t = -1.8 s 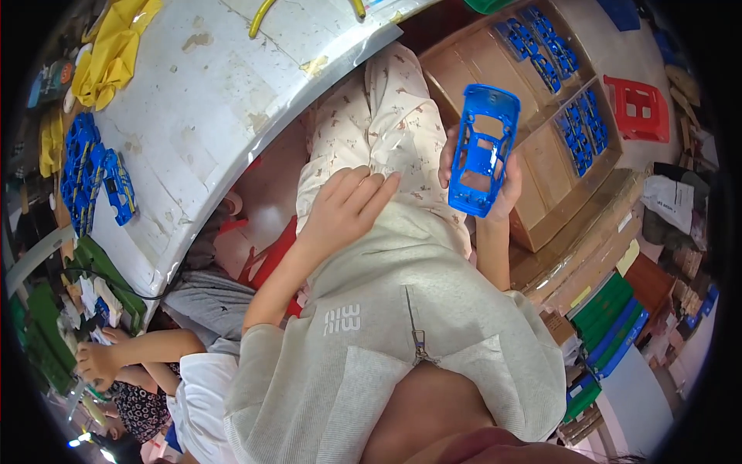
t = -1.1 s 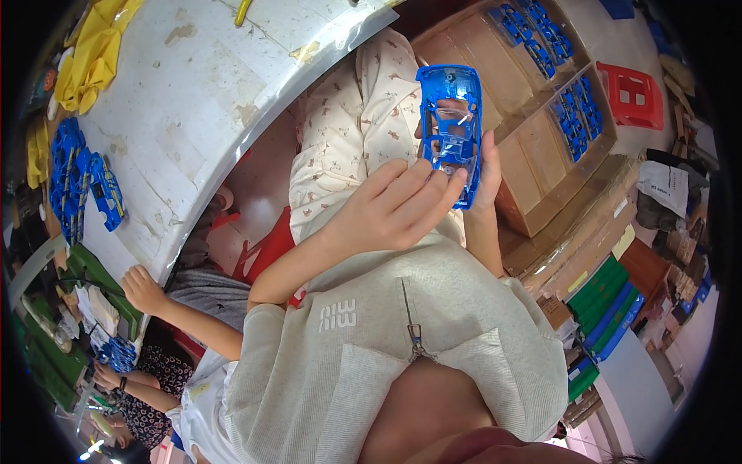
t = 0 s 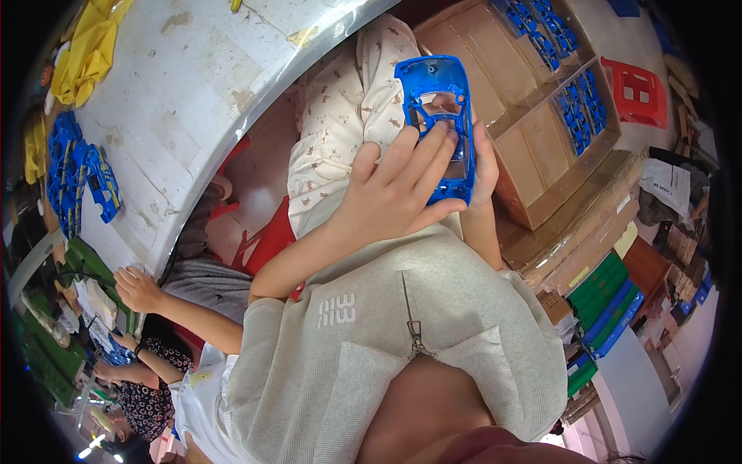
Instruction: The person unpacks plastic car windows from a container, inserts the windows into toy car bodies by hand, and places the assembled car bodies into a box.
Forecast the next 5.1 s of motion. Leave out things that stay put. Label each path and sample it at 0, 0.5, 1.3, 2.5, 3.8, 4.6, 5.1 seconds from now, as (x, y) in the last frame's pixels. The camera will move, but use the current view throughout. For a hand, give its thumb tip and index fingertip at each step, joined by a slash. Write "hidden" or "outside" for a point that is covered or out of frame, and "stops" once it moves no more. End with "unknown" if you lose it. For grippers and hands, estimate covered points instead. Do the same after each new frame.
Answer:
blue toy car body: (441, 128) (427, 137) (418, 126) (359, 98) (97, 193) stops
clear plastic car window: (442, 130) (433, 141) (418, 128) (356, 104) hidden hidden hidden
blue toy car body: hidden hidden hidden hidden (539, 44) (513, 84) (456, 117)
clear plastic car window: hidden hidden hidden hidden (119, 12) (389, 111) (451, 124)
left hand: (454, 198)/(446, 144) (420, 117)/(410, 107) (410, 108)/(396, 102) (387, 110)/(327, 62) (139, 7)/(126, 7) (386, 147)/(398, 134) (430, 185)/(441, 185)
right hand: (486, 118)/(443, 91) (452, 131)/(432, 101) (424, 112)/(424, 112) (406, 157)/(406, 105) (522, 32)/(536, 31) (536, 106)/(502, 74) (495, 114)/(455, 94)

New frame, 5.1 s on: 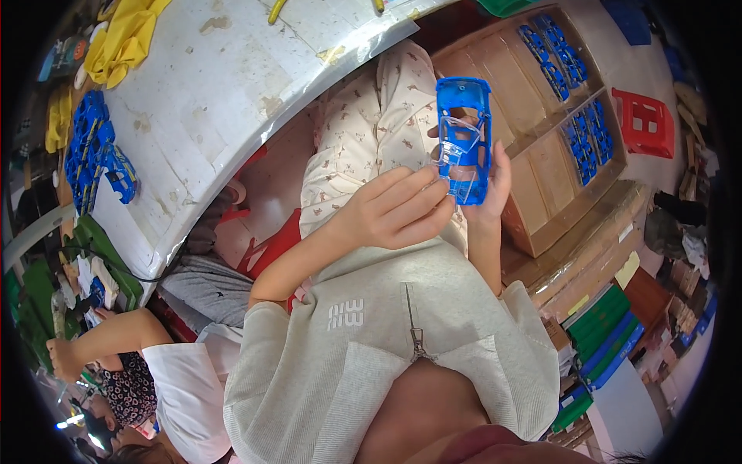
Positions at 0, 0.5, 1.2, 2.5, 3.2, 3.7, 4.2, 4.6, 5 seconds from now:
blue toy car body: (464, 140) (452, 139) (428, 148) (419, 128) (131, 166) (112, 160) stops
clear plastic car window: (457, 145) (453, 145) (435, 154) (422, 130) hidden hidden hidden hidden hidden
left hand: (435, 200)/(445, 199) (435, 193)/(450, 188) (427, 135)/(421, 117) (415, 112)/(403, 98) (140, 150)/(122, 159) (147, 43)/(131, 37) outside outside unknown
right hand: (499, 139)/(463, 119) (492, 139)/(458, 111) (465, 148)/(440, 117) (430, 138)/(428, 120) outside unknown

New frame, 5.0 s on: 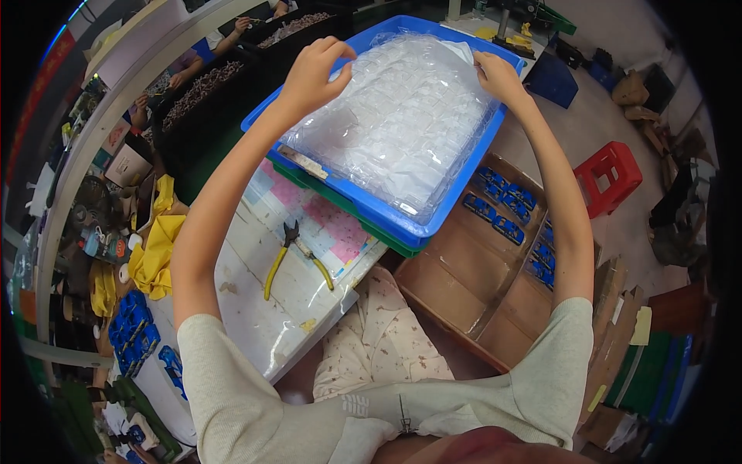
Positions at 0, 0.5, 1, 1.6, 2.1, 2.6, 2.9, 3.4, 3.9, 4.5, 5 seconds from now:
white tissue paper sheet: (400, 116) (412, 85) (398, 109) (364, 113) (363, 110) (360, 105) (366, 107) (353, 126) (366, 127) (357, 127) (360, 107)
bunch of clear plastic car windows: (392, 118) (387, 131) (356, 151) hidden hidden hidden hidden hidden hidden hidden hidden
left hand: (349, 66)/(351, 58) (384, 31)/(379, 21) (366, 60)/(360, 37) (300, 113)/(297, 105) (309, 110)/(297, 113) (338, 104)/(367, 62) (329, 110)/(348, 79) (315, 114)/(336, 78) (322, 114)/(333, 77) (299, 121)/(324, 79) (312, 109)/(315, 72)
right hand: (481, 67)/(480, 64) (467, 95)/(464, 93) (444, 157)/(439, 152) (383, 191)/(391, 176) (420, 129)/(438, 90) (403, 128)/(392, 111) (389, 108)/(409, 70) (375, 164)/(414, 118) (394, 188)/(422, 130) (403, 168)/(416, 122) (421, 124)/(425, 90)

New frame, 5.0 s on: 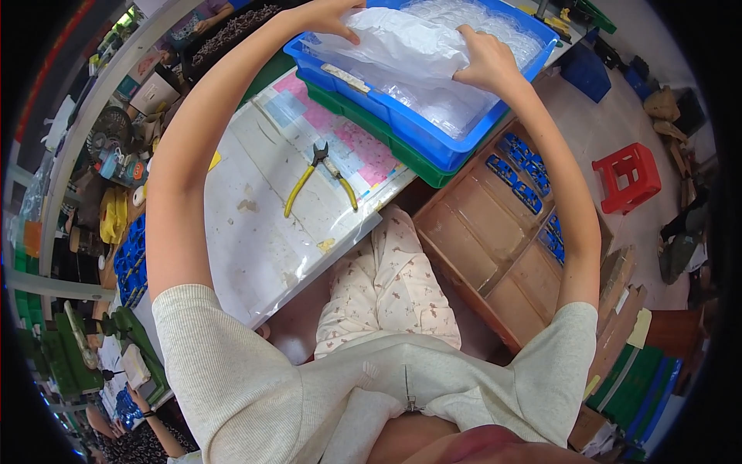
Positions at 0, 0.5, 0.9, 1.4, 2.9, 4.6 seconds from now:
white tissue paper sheet: (403, 42) (412, 38) (419, 38) (423, 33) (418, 32) (241, 55)
left hand: (355, 42)/(361, 10) (369, 37)/(377, 4) (385, 49)/(392, 6) (381, 61)/(402, 10) (359, 56)/(399, 10) (306, 228)/(302, 228)
right hand: (459, 68)/(465, 39) (449, 79)/(452, 24) (460, 69)/(462, 33) (459, 52)/(459, 36) (459, 54)/(461, 20) outside

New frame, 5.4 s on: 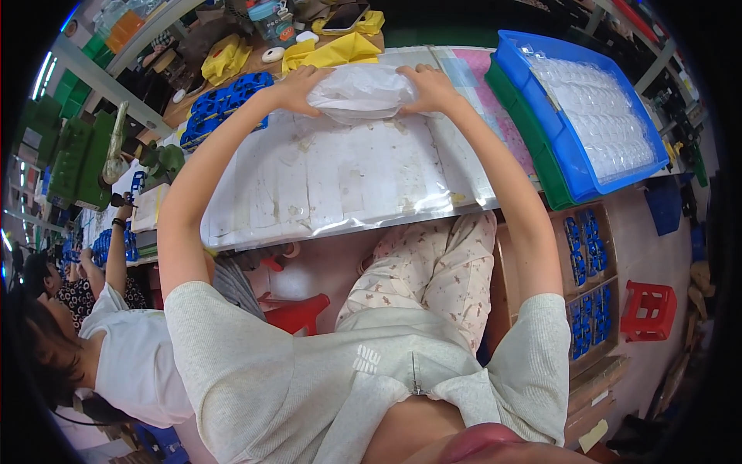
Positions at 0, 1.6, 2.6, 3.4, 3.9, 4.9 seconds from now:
white tissue paper sheet: (361, 90) (346, 61) (380, 33) (446, 180) (484, 266) hidden
bunch of clear plastic car windows: (361, 111) (362, 129) stops
left hand: (317, 111)/(335, 68) (366, 142)/(374, 125) (385, 130)/(379, 122) (457, 148)/(467, 134) (463, 245)/(472, 241) (340, 226)/(347, 220)
right hand: (403, 107)/(401, 69) (355, 10)/(365, 14) outside (477, 142)/(466, 102) (494, 259)/(509, 254) (420, 272)/(419, 262)

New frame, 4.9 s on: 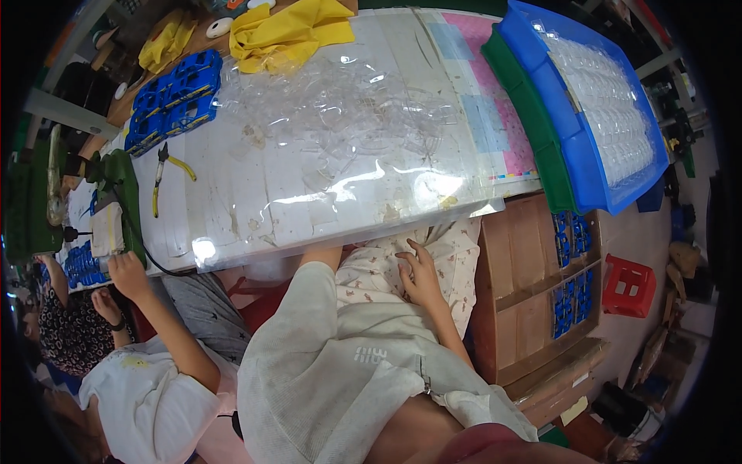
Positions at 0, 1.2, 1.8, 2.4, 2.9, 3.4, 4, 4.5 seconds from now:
blue toy car body: (563, 249) (557, 244) (576, 258) (529, 262) (467, 268) (457, 272) (462, 272) (461, 278)
clear plastic car window: hidden hidden hidden hidden (358, 193) (364, 213) (402, 221) (460, 270)
left hand: (312, 215)/(319, 206) (384, 233)/(389, 226) (440, 193)/(452, 177) (357, 203)/(347, 181) (373, 242)/(362, 211) (394, 251)/(386, 221) (413, 247)/(402, 235) (446, 305)/(458, 300)
right hand: (402, 267)/(401, 256) (553, 252)/(552, 259) (580, 260)/(572, 257) (549, 264)/(530, 258) (493, 256)/(466, 238) (485, 257)/(459, 237) (488, 258)/(461, 238) (485, 265)/(462, 244)

